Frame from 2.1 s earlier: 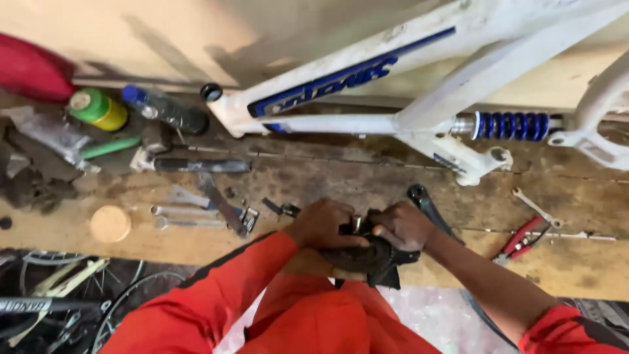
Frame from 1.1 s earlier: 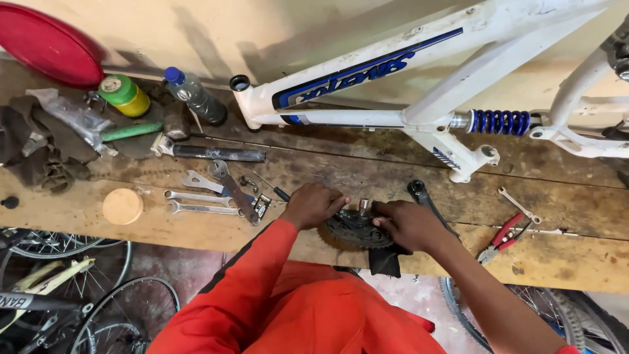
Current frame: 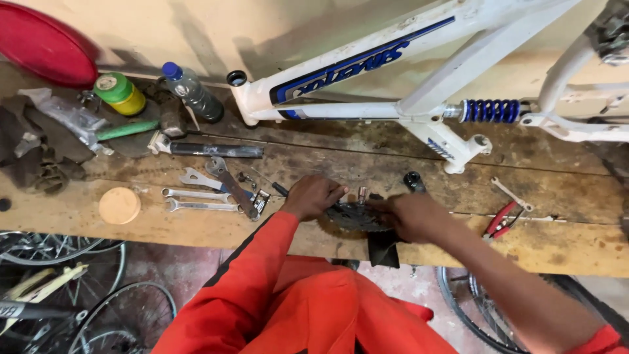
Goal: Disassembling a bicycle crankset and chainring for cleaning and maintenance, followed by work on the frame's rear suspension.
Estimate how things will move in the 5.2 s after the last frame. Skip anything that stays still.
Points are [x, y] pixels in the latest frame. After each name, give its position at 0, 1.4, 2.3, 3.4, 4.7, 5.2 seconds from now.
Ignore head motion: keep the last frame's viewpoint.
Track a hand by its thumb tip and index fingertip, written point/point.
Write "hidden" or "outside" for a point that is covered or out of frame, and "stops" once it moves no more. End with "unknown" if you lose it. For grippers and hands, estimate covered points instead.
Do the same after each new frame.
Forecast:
black crankset with chainrings: [352, 214] [352, 219] [348, 220] [356, 223] [377, 218] [396, 224]
metal crank puller with black handle: [363, 196] [361, 198] [365, 198] [363, 202] [393, 199] [404, 209]
left hand: [345, 190]/[327, 205] [342, 189]/[329, 199] [344, 191]/[329, 202] [343, 191]/[329, 202] [404, 194]/[400, 175] [409, 146]/[405, 181]
right hand: [385, 224]/[376, 215] [368, 210]/[364, 204] [374, 227]/[367, 207] [373, 205]/[362, 192] [383, 209]/[387, 189] [398, 207]/[403, 196]

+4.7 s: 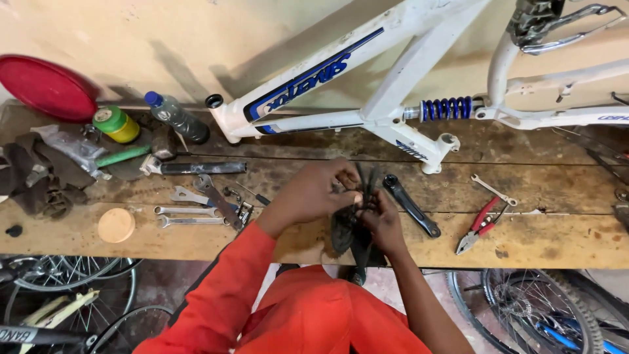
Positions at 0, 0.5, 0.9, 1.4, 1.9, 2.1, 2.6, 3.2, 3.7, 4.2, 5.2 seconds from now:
black crankset with chainrings: [345, 221] [356, 223] [360, 233] [358, 226] [357, 211] [361, 207] [367, 214] [352, 206] [347, 208] [344, 216] [345, 229]
metal crank puller with black handle: [365, 204] [376, 211] [382, 216] [379, 203] [381, 212] [390, 204] [373, 215] [384, 209] [370, 205] [372, 200] hidden
left hand: [358, 194]/[356, 177] [359, 150]/[362, 182] [372, 148]/[371, 178] [344, 142]/[358, 170] [327, 130]/[330, 153] [327, 131]/[329, 151] [337, 129]/[341, 152] [318, 120]/[328, 146] [313, 131]/[322, 149] [310, 137]/[316, 158] [377, 154]/[356, 192]
right hand: [357, 214]/[358, 194] [371, 211]/[374, 200] [377, 230]/[392, 215] [379, 211]/[370, 205] [390, 183]/[393, 197] [378, 180]/[379, 185] [379, 214]/[361, 210] [394, 198]/[383, 215] [346, 202]/[367, 154] [365, 205]/[361, 183] [354, 216]/[350, 213]

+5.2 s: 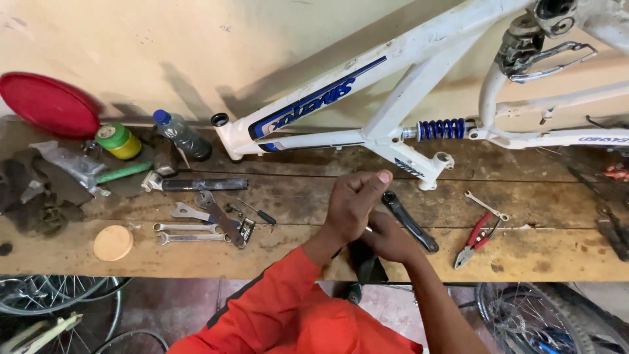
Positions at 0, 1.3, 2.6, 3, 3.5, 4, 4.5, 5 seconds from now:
black crankset with chainrings: [358, 244] [349, 212] [349, 206] [345, 209] [323, 200] [324, 208] stops
metal crank puller with black handle: hidden [355, 212] [356, 210] [362, 217] [396, 216] [379, 228] [377, 220] [379, 209]
left hand: [387, 171]/[367, 207] [366, 124]/[359, 163] [364, 123]/[358, 158] [356, 123]/[353, 158] [263, 159]/[270, 182] [333, 192]/[322, 175] [366, 195]/[379, 197] [366, 193]/[385, 201]
right hand: [359, 231]/[354, 229] [353, 217]/[359, 213] [354, 215]/[359, 213] [364, 228]/[367, 216] [392, 215]/[394, 204] [388, 211]/[392, 214] [394, 216]/[396, 209] [392, 221]/[393, 211]

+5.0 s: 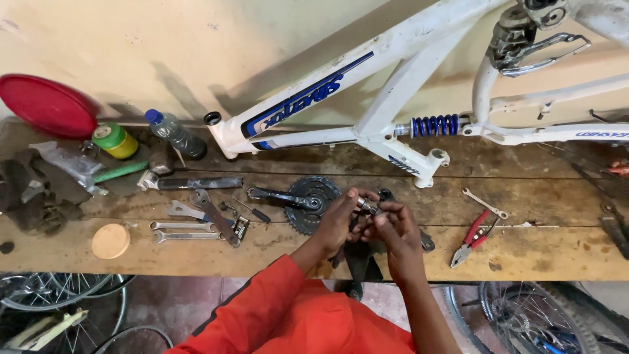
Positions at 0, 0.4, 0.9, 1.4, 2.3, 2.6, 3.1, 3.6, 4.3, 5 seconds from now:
left hand: [354, 190]/[375, 198] [350, 187]/[372, 191] [347, 189]/[371, 193] [351, 195]/[367, 201] [352, 193]/[365, 206] stops
right hand: [380, 218]/[382, 208] [393, 209]/[375, 208] [360, 225]/[380, 201] [366, 219]/[374, 208] [378, 223]/[380, 212] [372, 221]/[382, 211] [376, 209]/[366, 214] [376, 212]/[366, 204] [370, 216]/[373, 207] [366, 218]/[377, 207]

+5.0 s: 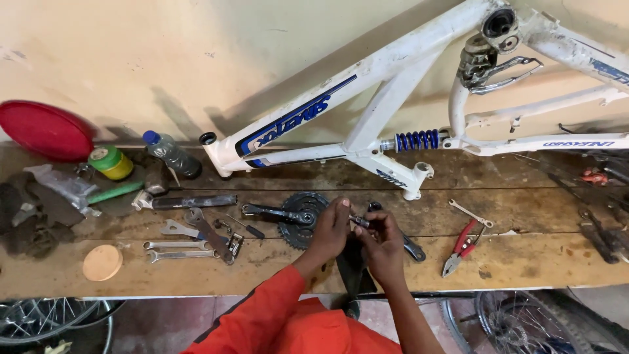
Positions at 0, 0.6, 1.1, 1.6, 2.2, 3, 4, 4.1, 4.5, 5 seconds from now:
metal crank puller with black handle: [359, 220] [360, 218] [365, 218] [361, 213] [377, 220] [369, 217] stops
left hand: [341, 200]/[352, 213] [342, 197]/[355, 211] [347, 197]/[360, 208] [352, 198]/[360, 212] [370, 200]/[372, 216] [356, 196]/[363, 210] stops
right hand: [358, 227]/[367, 217] [365, 225]/[370, 227] [364, 223]/[372, 216] [368, 217]/[366, 216] [390, 209]/[376, 247] [369, 224]/[366, 217] [369, 222]/[367, 223] [367, 223]/[371, 217] stops

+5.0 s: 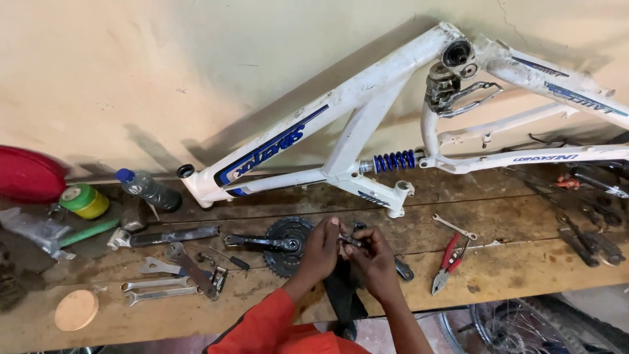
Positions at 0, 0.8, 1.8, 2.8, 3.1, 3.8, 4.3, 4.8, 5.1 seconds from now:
right hand: [349, 247]/[355, 240] [358, 234]/[346, 241] [346, 248]/[350, 239] [341, 250]/[340, 247] [355, 241]/[342, 254] [346, 248]/[346, 237] [361, 243]/[349, 249] [362, 245]/[353, 243] [359, 247]/[359, 233]

